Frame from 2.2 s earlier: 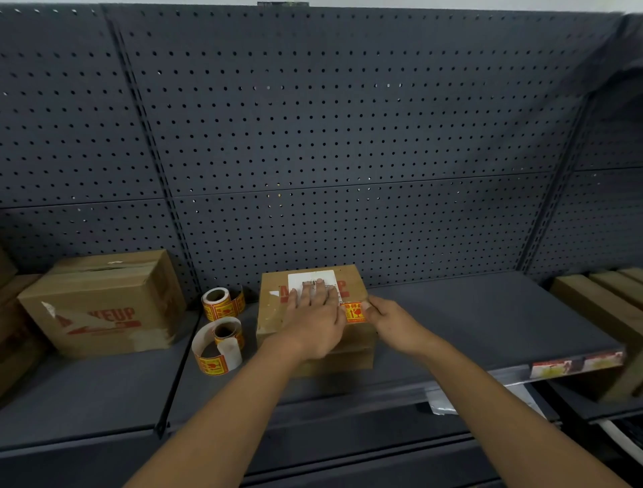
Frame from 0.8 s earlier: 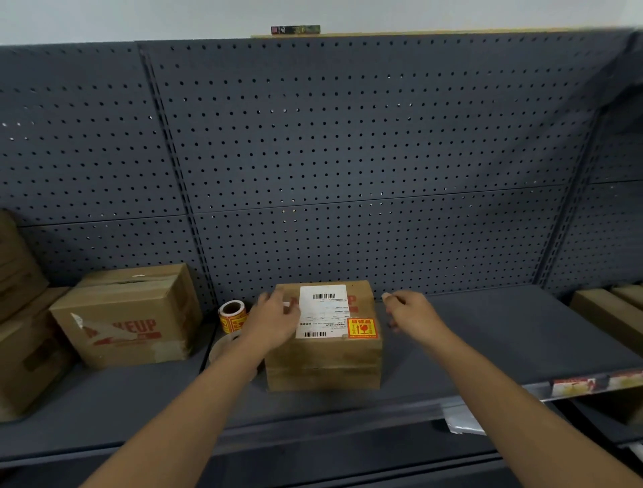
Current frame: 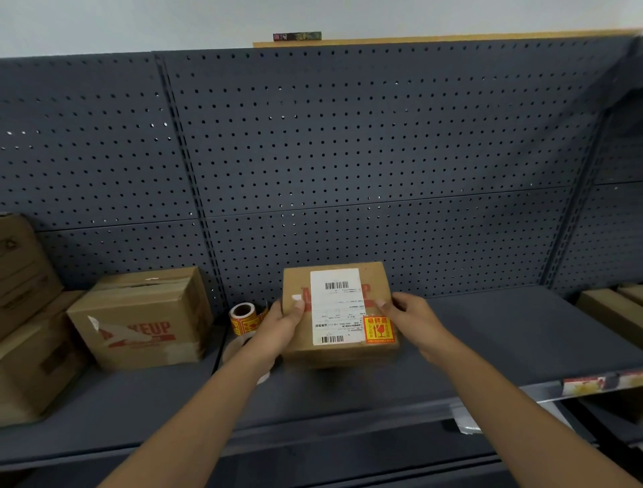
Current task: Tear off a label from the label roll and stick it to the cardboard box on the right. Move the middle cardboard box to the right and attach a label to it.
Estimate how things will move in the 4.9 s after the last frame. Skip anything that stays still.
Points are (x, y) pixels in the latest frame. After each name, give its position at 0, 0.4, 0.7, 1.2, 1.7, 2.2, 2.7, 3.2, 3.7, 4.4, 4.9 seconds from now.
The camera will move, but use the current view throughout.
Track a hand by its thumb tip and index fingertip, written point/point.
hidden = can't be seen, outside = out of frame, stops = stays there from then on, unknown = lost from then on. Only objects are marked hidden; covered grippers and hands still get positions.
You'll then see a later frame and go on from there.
cardboard box with white shipping label and red-white seal sticker: (338, 314) (339, 319) (339, 324) (339, 325) (341, 323) (392, 308) (473, 300) (487, 290) (485, 291) (489, 287) (497, 279)
left hand: (302, 298)/(295, 298) (306, 333)/(292, 294) (306, 348)/(285, 305) (294, 288)/(290, 289) (302, 289)/(307, 292) (359, 272)/(360, 274) (466, 260)/(457, 265) (498, 254)/(484, 252) (491, 248)/(478, 250) (494, 243)/(488, 251) (475, 265)/(463, 240)
right hand: (379, 301)/(375, 305) (382, 329)/(387, 306) (382, 347)/(390, 324) (386, 268)/(378, 279) (385, 282)/(377, 288) (448, 263)/(449, 267) (548, 252)/(540, 254) (560, 246)/(553, 249) (559, 241)/(551, 249) (566, 240)/(566, 232) (534, 272)/(540, 249)

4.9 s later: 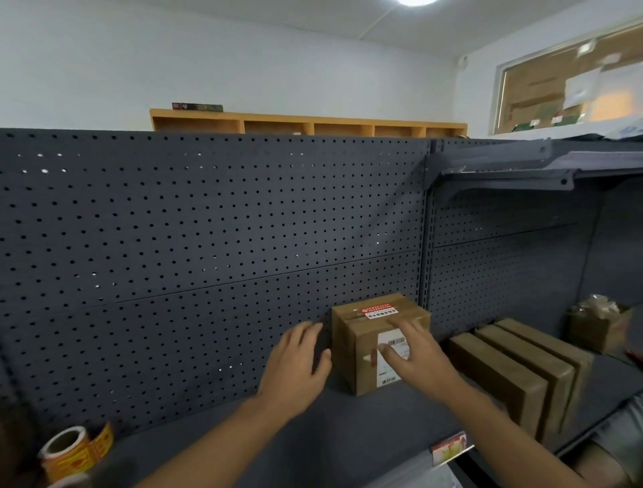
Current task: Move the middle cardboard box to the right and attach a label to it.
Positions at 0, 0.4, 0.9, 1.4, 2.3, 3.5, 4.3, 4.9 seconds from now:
cardboard box with torn red MAKEUP print: outside outside outside outside outside (142, 420) (186, 440) (184, 441)
left hand: (326, 345)/(318, 317) (227, 376)/(219, 340) (4, 448)/(6, 406) outside outside (41, 394)/(62, 383) (94, 415)/(125, 413) (141, 451)/(136, 423)
right hand: (381, 343)/(385, 317) (315, 364)/(324, 337) (148, 408)/(170, 373) outside outside (191, 346)/(186, 352) (237, 385)/(239, 383) (239, 423)/(242, 403)

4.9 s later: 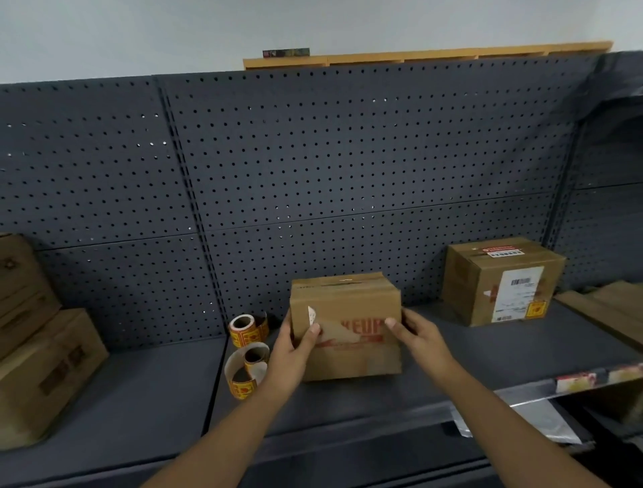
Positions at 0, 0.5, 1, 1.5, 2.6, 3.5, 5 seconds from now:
cardboard box with torn red MAKEUP print: (346, 327) (337, 329) (336, 336) stops
loosely wound roll of yellow-red labels: (247, 370) (247, 370) (247, 370) (255, 379) (254, 368) (262, 373) (245, 368)
left hand: (320, 326)/(307, 310) (302, 298)/(297, 299) (302, 303)/(291, 313) (258, 354)/(255, 356) (251, 348)/(258, 343) (254, 388)/(268, 378) (252, 361)/(260, 357)
right hand: (388, 321)/(384, 309) (378, 304)/(377, 316) (374, 307)/(376, 308) (346, 304)/(344, 300) (263, 345)/(257, 338) (268, 347)/(260, 341) (250, 343)/(256, 342)

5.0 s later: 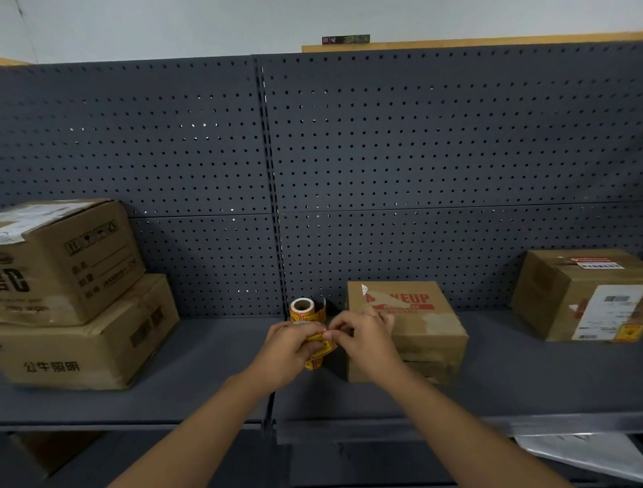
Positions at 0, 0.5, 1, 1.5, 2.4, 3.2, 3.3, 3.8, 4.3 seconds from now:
loosely wound roll of yellow-red labels: (315, 350) (316, 351) (308, 354) (327, 363) (317, 349) stops
single yellow-red fragile label: hidden hidden (329, 337) (385, 311) (400, 309) (412, 312) (413, 314) (447, 304) (459, 297)
left hand: (322, 344)/(331, 341) (319, 347)/(334, 341) (308, 351)/(315, 339) (320, 355)/(325, 339) (394, 298)/(401, 297) (406, 306)/(411, 300) (408, 305)/(413, 301) (439, 295)/(429, 274) (453, 294)/(439, 284)
right hand: (323, 327)/(328, 326) (325, 328)/(327, 331) (337, 321)/(339, 326) (399, 300)/(398, 308) (399, 307)/(399, 309) (425, 303)/(426, 305) (425, 305)/(428, 302) (458, 298)/(457, 302) (474, 292)/(475, 297)

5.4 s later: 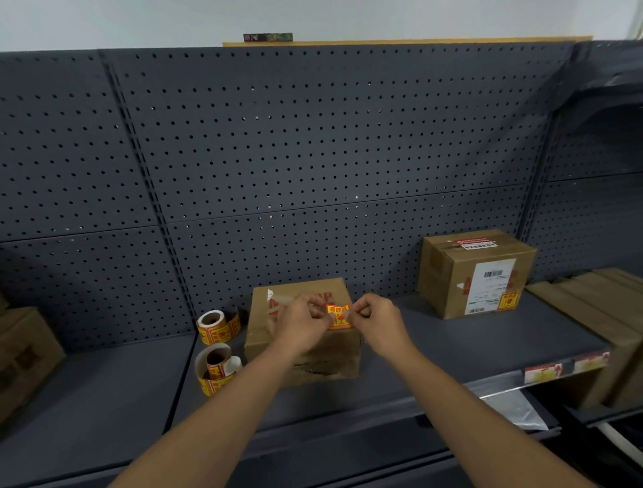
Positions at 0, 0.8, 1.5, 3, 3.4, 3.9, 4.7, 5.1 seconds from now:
left hand: (335, 315)/(324, 307) (334, 313)/(326, 305) (332, 314)/(318, 294) (328, 305)/(320, 293) (326, 307)/(322, 289) (335, 313)/(322, 292) (325, 303)/(326, 295) (305, 305)/(310, 293)
right hand: (345, 312)/(353, 315) (346, 316)/(353, 316) (336, 313)/(352, 317) (342, 307)/(360, 319) (350, 305)/(360, 317) (345, 307)/(357, 317) (348, 305)/(358, 317) (356, 302)/(363, 326)

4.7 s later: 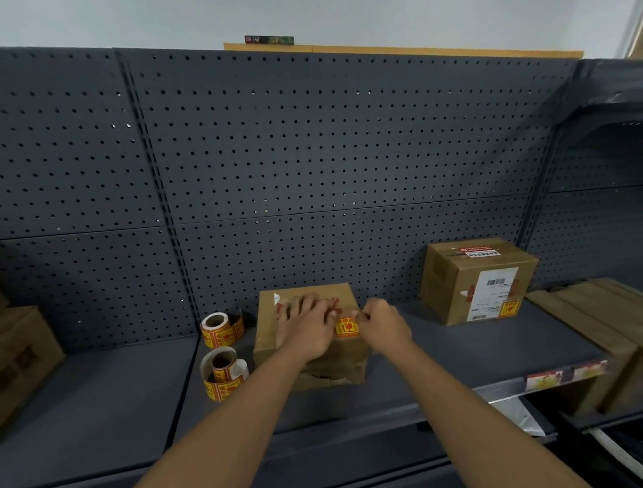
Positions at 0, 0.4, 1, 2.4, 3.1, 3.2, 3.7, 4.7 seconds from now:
cardboard box with torn red MAKEUP print: (310, 336) (310, 336) (321, 324) (337, 319) (322, 344) stops
loosely wound roll of yellow-red labels: (224, 373) (224, 373) (224, 373) (224, 373) (224, 373) (224, 373) (218, 376) (200, 384)
single yellow-red fragile label: (347, 326) (347, 326) (341, 302) hidden hidden hidden hidden hidden
left hand: (334, 308)/(333, 300) (314, 310)/(319, 297) (295, 313)/(281, 301) (291, 295)/(300, 303) (282, 324)/(282, 326) (280, 323)/(281, 326) (237, 377)/(249, 365) (196, 385)/(207, 371)
right hand: (356, 310)/(367, 323) (365, 308)/(371, 332) (351, 290)/(346, 301) (345, 342)/(363, 299) (314, 381)/(319, 333) (314, 374)/(319, 327) (303, 342)/(307, 326) (250, 355)/(247, 352)

